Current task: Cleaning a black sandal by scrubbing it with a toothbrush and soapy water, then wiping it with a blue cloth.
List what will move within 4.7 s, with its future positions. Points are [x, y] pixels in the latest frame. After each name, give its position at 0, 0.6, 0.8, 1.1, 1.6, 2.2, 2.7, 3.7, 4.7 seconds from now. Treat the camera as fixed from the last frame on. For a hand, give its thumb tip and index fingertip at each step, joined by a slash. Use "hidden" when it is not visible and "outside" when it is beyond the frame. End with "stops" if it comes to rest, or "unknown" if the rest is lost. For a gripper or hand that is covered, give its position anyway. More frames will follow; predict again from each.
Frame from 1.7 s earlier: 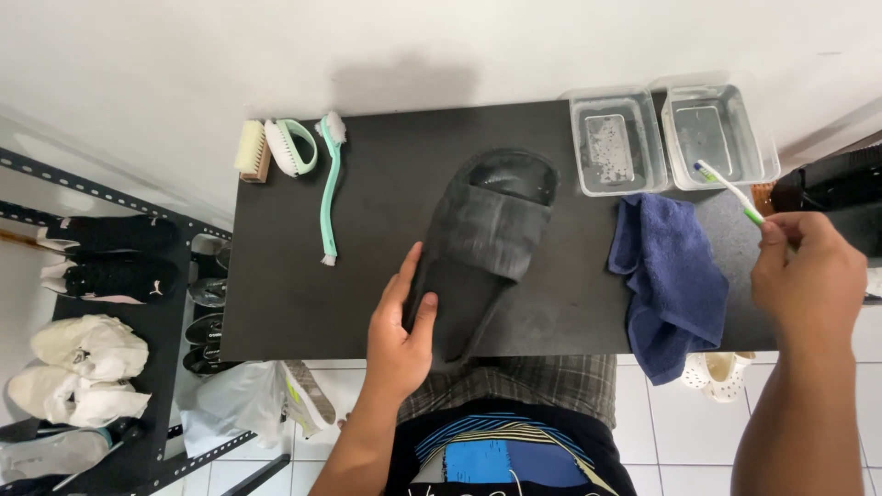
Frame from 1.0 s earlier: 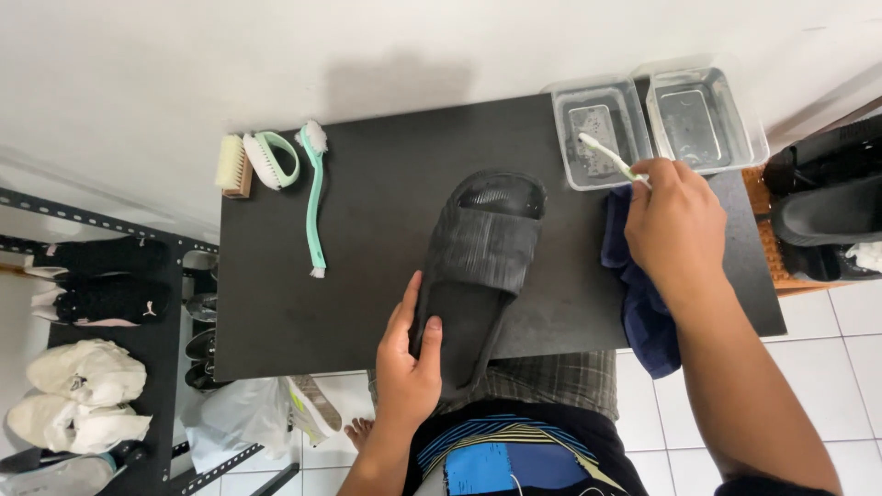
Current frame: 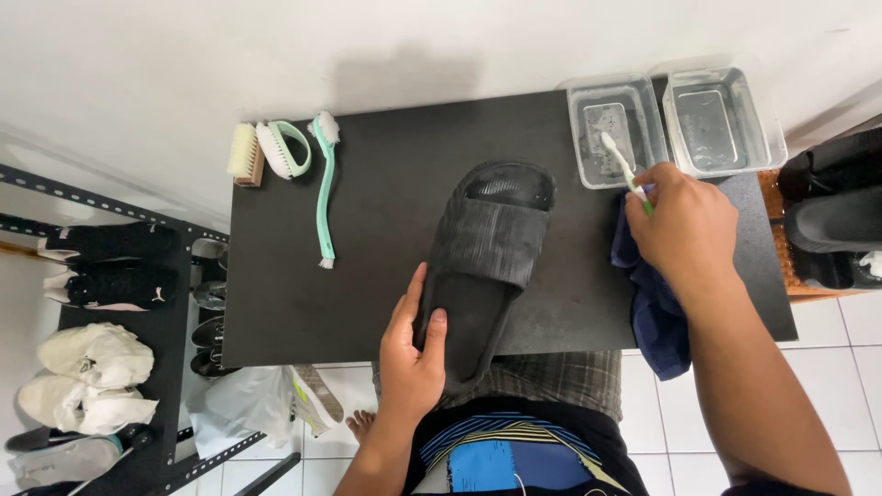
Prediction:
black slide sandal: [485, 266] [473, 262] [473, 262] [476, 257] [485, 258] [481, 253] [493, 262] [490, 269] [519, 290]
white and green toothbrush: [633, 179] [659, 166] [664, 171] [652, 176] [671, 175] [672, 173] [663, 177] [656, 213] [628, 218]
left hand: [439, 312]/[421, 267] [424, 299]/[412, 263] [422, 298]/[412, 264] [422, 299]/[412, 262] [424, 298]/[418, 263] [425, 292]/[430, 259] [448, 302]/[433, 255] [429, 296]/[410, 250] [456, 314]/[441, 267]
right hand: [638, 199]/[643, 188] [659, 193]/[665, 173] [660, 191]/[667, 175] [662, 191]/[665, 180] [670, 200]/[674, 189] [682, 201]/[677, 179] [683, 203]/[677, 181] [715, 222]/[677, 206] [700, 208]/[644, 204]

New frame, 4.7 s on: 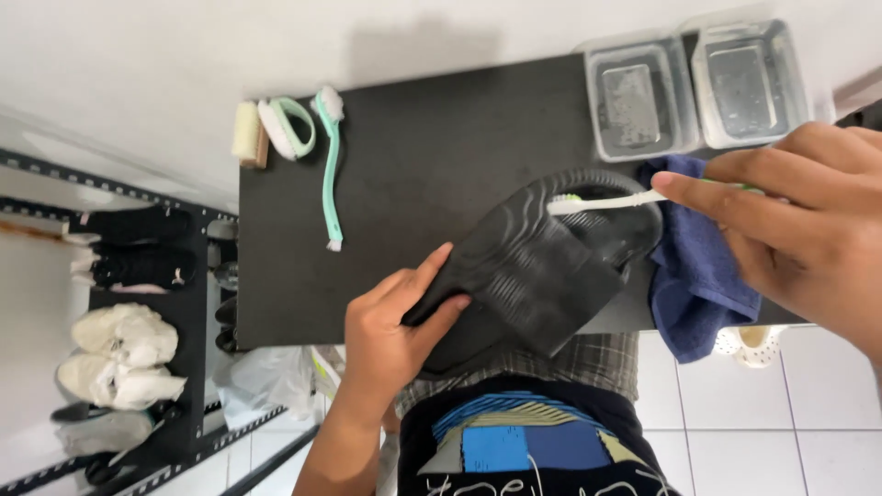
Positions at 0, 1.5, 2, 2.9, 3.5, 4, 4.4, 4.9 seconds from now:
black slide sandal: [531, 276] [512, 256] [518, 260] [494, 254] [487, 251] [494, 253] [496, 253] [489, 250]
white and green toothbrush: [650, 197] [649, 168] [644, 171] [602, 167] [583, 174] [633, 162] [622, 182] [651, 170]
left hand: [464, 300]/[447, 252] [439, 286]/[422, 245] [442, 286]/[426, 247] [423, 285]/[405, 246] [420, 286]/[403, 248] [428, 287]/[410, 248] [431, 286]/[412, 248] [424, 286]/[405, 247]
right hand: [734, 185]/[670, 182] [722, 149]/[660, 156] [722, 152]/[663, 161] [663, 139]/[620, 152] [637, 147]/[592, 170] [675, 148]/[635, 146] [674, 166]/[628, 167] [712, 155]/[659, 163]

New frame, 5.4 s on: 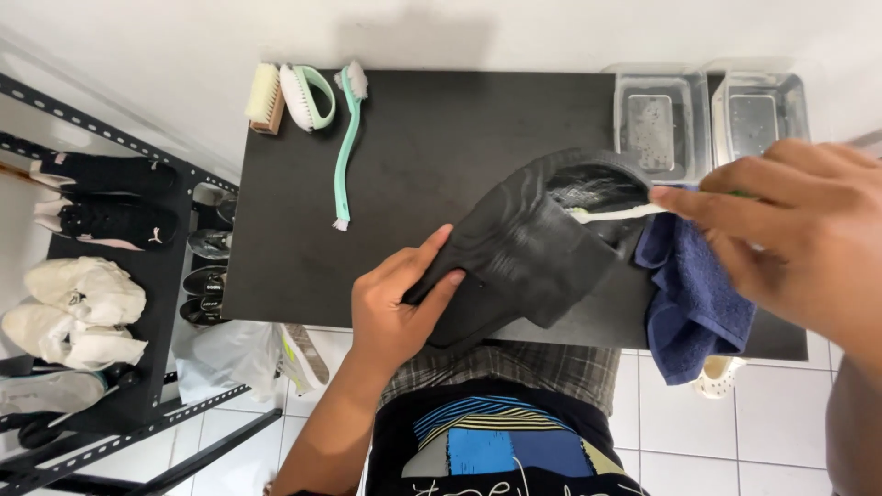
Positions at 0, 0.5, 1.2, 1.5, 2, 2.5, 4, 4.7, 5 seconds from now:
white and green toothbrush: [661, 207] [699, 204] [710, 200] [698, 210] [692, 215] [690, 239] [726, 219] [726, 199] [731, 196]
right hand: [719, 198]/[670, 196] [772, 207]/[725, 191] [765, 198]/[728, 185] [777, 206]/[718, 199] [754, 212]/[700, 208] [742, 232]/[693, 226] [767, 227]/[722, 215] [766, 199]/[729, 191] [769, 192]/[740, 185]

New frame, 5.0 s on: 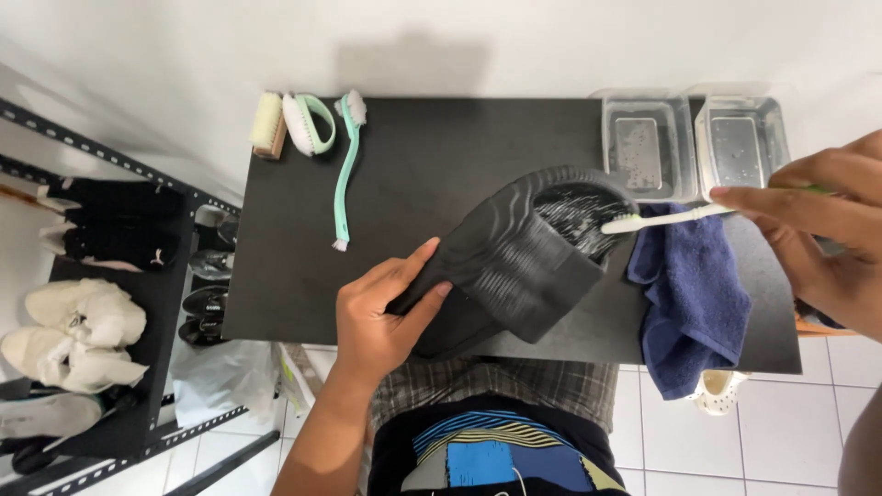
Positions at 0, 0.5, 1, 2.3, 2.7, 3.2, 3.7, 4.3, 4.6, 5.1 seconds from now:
black slide sandal: [513, 262] [514, 268] [524, 275] [519, 286] [526, 289] [523, 285] [523, 283] stops
white and green toothbrush: [703, 211] [655, 223] [688, 210] [671, 220] [673, 231] [654, 238] [667, 232] [683, 236] [691, 234] [670, 239]
left hand: [444, 287]/[434, 245] [448, 290]/[438, 250] [451, 295]/[444, 255] stops
right hand: [738, 206]/[710, 201] [713, 214]/[670, 216] [739, 197]/[696, 198] [699, 231]/[696, 212] [700, 239]/[696, 218] [683, 245]/[679, 227] [698, 243]/[694, 222] [721, 250]/[710, 225] [724, 242]/[721, 221] [714, 245]/[708, 224]

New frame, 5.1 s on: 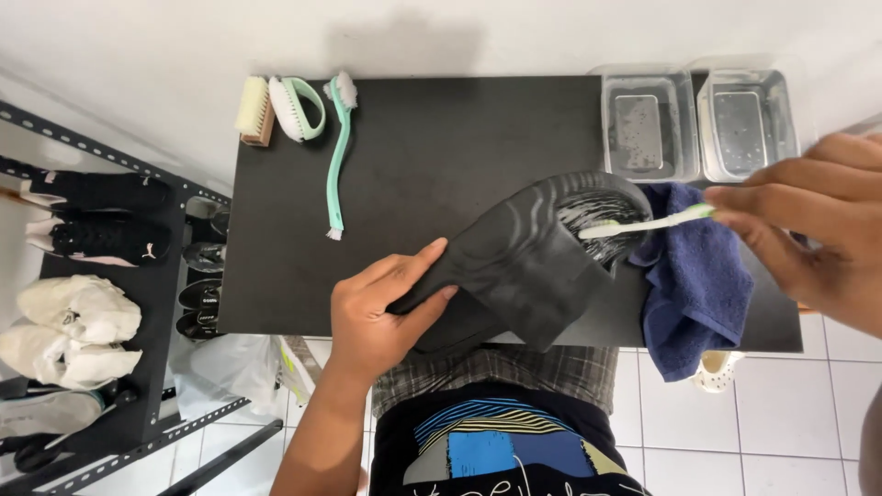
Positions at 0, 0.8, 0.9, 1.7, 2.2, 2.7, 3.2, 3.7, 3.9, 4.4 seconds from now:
white and green toothbrush: [678, 218] [704, 221] [683, 232] [669, 255] [664, 250] [693, 229] [668, 219] [659, 218] [674, 213] [658, 211]
right hand: [724, 223]/[718, 201] [735, 233]/[725, 208] [718, 234]/[701, 227] [707, 248]/[686, 240] [697, 245]/[679, 240] [726, 239]/[712, 221] [708, 223]/[709, 206] [689, 220]/[696, 215] [701, 224]/[699, 202] [691, 223]/[695, 199]

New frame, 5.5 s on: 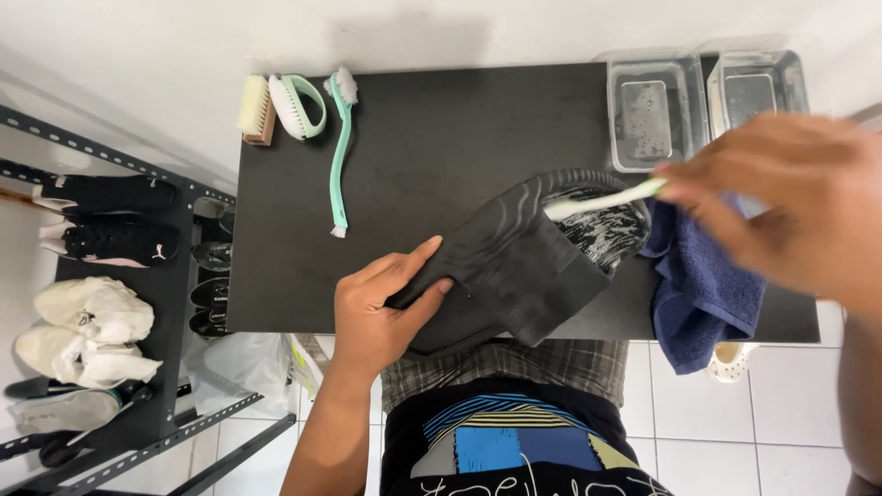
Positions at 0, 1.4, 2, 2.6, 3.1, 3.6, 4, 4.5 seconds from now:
black slide sandal: [520, 262] [512, 253] [510, 256] [513, 253] [515, 253] [505, 258] [509, 261] [503, 257]
white and green toothbrush: [637, 192] [642, 160] [642, 173] [644, 174] [628, 181] [663, 179] [647, 200] [662, 194]
right hand: [670, 191]/[673, 181] [719, 144]/[667, 147] [726, 152]/[671, 153] [703, 169]/[675, 165] [705, 162]/[662, 166] [716, 181]/[686, 164] [716, 186]/[675, 189] [720, 183]/[685, 180]

